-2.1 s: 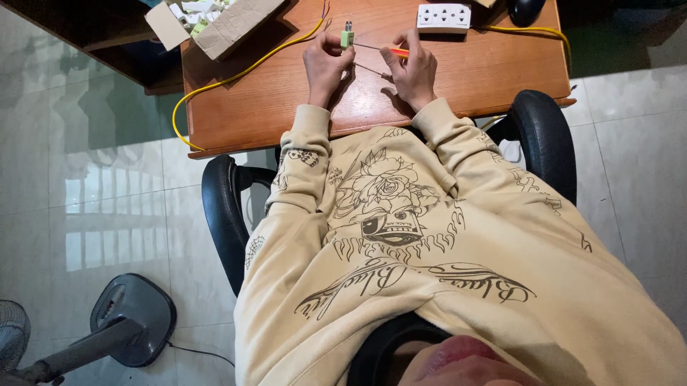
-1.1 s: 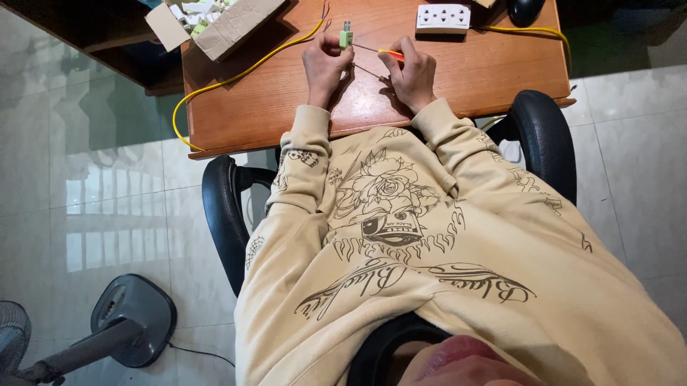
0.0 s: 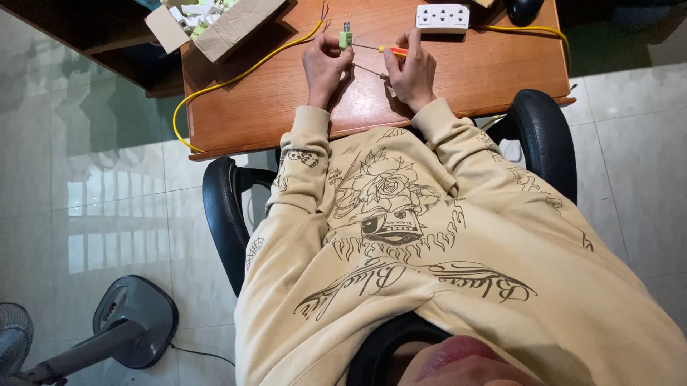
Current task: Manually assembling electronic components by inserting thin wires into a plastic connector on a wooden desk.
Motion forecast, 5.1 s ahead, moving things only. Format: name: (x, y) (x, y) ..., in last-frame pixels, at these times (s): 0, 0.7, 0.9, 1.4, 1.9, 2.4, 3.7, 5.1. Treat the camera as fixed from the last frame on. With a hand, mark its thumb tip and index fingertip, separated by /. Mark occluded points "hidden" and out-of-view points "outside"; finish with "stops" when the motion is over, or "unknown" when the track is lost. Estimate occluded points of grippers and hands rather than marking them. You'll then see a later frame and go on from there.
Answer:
right hand: (387, 46)/(399, 44) (379, 51)/(390, 43) (376, 54)/(390, 51) (378, 51)/(394, 55) (380, 49)/(387, 38) (379, 49)/(391, 51) stops

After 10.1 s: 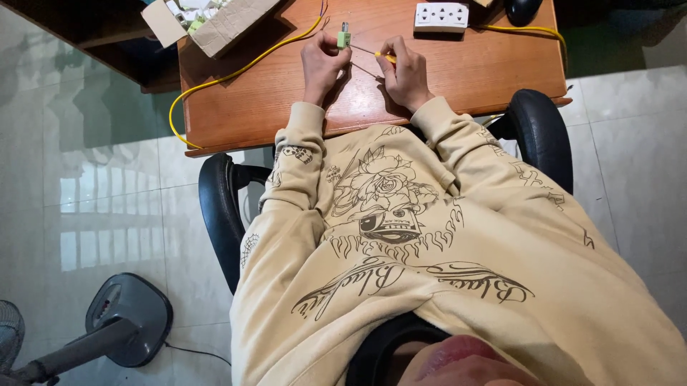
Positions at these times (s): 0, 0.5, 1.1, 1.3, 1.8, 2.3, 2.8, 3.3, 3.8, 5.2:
green two-pin plug: (343, 40) (344, 43) (344, 44) (344, 44) (345, 43) (344, 42) (344, 43) (345, 43) (341, 32) (386, 37)
yellow and red screwdriver: (381, 56) (384, 55) (382, 57) (383, 57) (384, 57) (383, 57) (383, 57) (383, 57) (390, 40) (358, 26)
left hand: (349, 49)/(338, 46) (350, 53)/(339, 50) (351, 53)/(339, 52) (351, 53)/(339, 51) (351, 52)/(340, 50) (350, 52)/(339, 50) (350, 52)/(339, 51) (351, 52)/(340, 50) (348, 41)/(342, 35) (354, 48)/(355, 43)
right hand: (378, 55)/(385, 53) (382, 43)/(384, 52) (370, 57)/(387, 61) (371, 55)/(387, 61) (373, 52)/(388, 60) (371, 53)/(385, 60) (371, 53)/(386, 60) (371, 53)/(381, 59) (387, 40)/(384, 33) (385, 5)/(392, 18)

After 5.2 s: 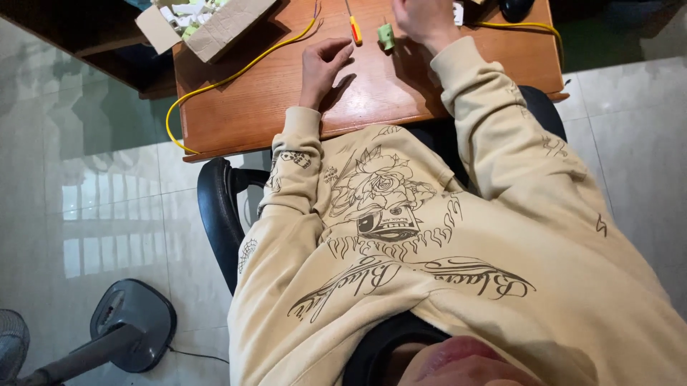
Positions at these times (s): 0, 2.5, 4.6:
left hand: (353, 47)/(355, 42) (355, 48)/(357, 45) outside

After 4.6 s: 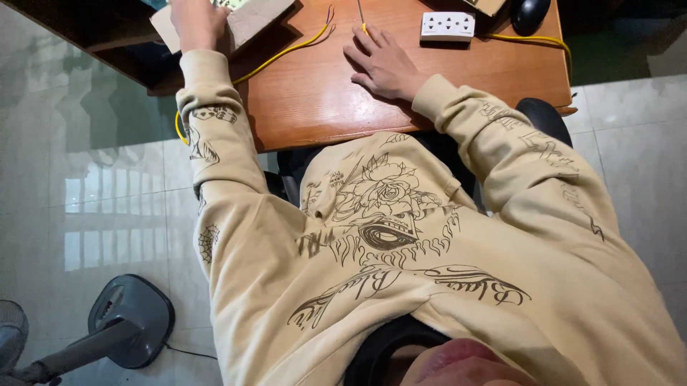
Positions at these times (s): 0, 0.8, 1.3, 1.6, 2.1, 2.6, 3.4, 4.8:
yellow and red screwdriver: (364, 27) (369, 40) (371, 41) (372, 57) (377, 54) (379, 58) stops
white two-pin plug: hidden (321, 20) (348, 9) (339, 19) (337, 44) (344, 48) (349, 54) (348, 52)
left hand: outside (312, 11)/(321, 5) outside (327, 7)/(338, 4) (341, 48)/(334, 32) (347, 59)/(344, 50) (356, 63)/(349, 61) (353, 61)/(345, 60)
right hand: (349, 78)/(344, 50) (359, 77)/(356, 64) (360, 77)/(357, 62) (370, 70)/(368, 44) (390, 51)/(386, 52) (389, 56)/(381, 52) (386, 55)/(381, 50) (383, 58)/(384, 50)

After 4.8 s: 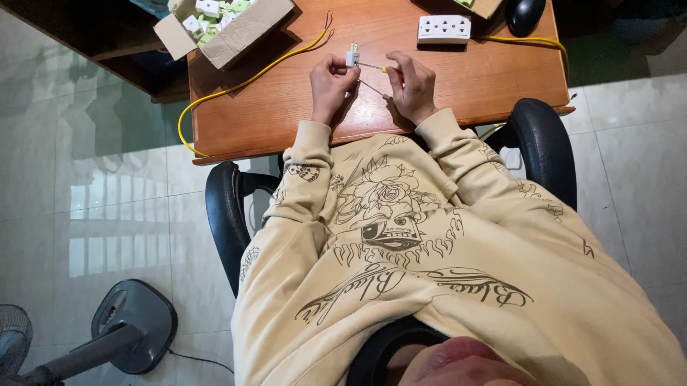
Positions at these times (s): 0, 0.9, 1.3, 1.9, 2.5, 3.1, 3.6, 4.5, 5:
right hand: (387, 65)/(387, 57) (396, 62)/(395, 60) (398, 54)/(396, 54) (395, 58)/(389, 62) (390, 59)/(385, 54) (391, 63)/(384, 48) (390, 63)/(392, 40) stops

